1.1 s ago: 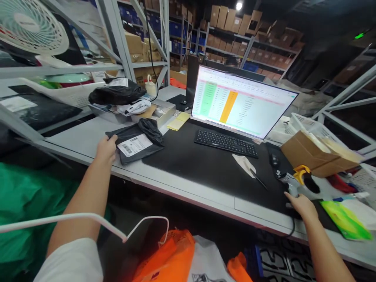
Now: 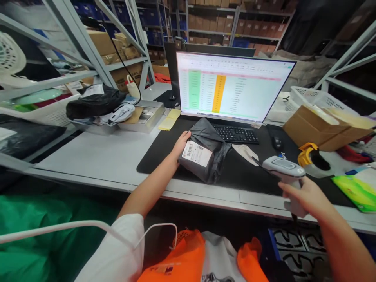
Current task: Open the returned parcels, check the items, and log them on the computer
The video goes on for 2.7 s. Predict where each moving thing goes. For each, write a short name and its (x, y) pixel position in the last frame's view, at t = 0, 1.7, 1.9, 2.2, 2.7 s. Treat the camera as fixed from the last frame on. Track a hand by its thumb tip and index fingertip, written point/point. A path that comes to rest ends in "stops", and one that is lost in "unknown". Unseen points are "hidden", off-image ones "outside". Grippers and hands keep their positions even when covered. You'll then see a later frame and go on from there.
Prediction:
dark gray plastic parcel with white label: (204, 152) (197, 153) (187, 134) (205, 166) (205, 170)
gray barcode scanner: (289, 179) (302, 181) stops
thin black utility knife: (259, 164) (255, 159) (258, 165) (270, 158) (201, 156)
left hand: (193, 128)/(191, 134) (187, 136)/(183, 138) (178, 133)/(178, 136) (215, 184)/(217, 184) (188, 180)/(186, 173)
right hand: (281, 179)/(284, 181) (253, 158)/(256, 157) (263, 170)/(266, 170) (275, 165)/(271, 164) (210, 161)/(202, 158)

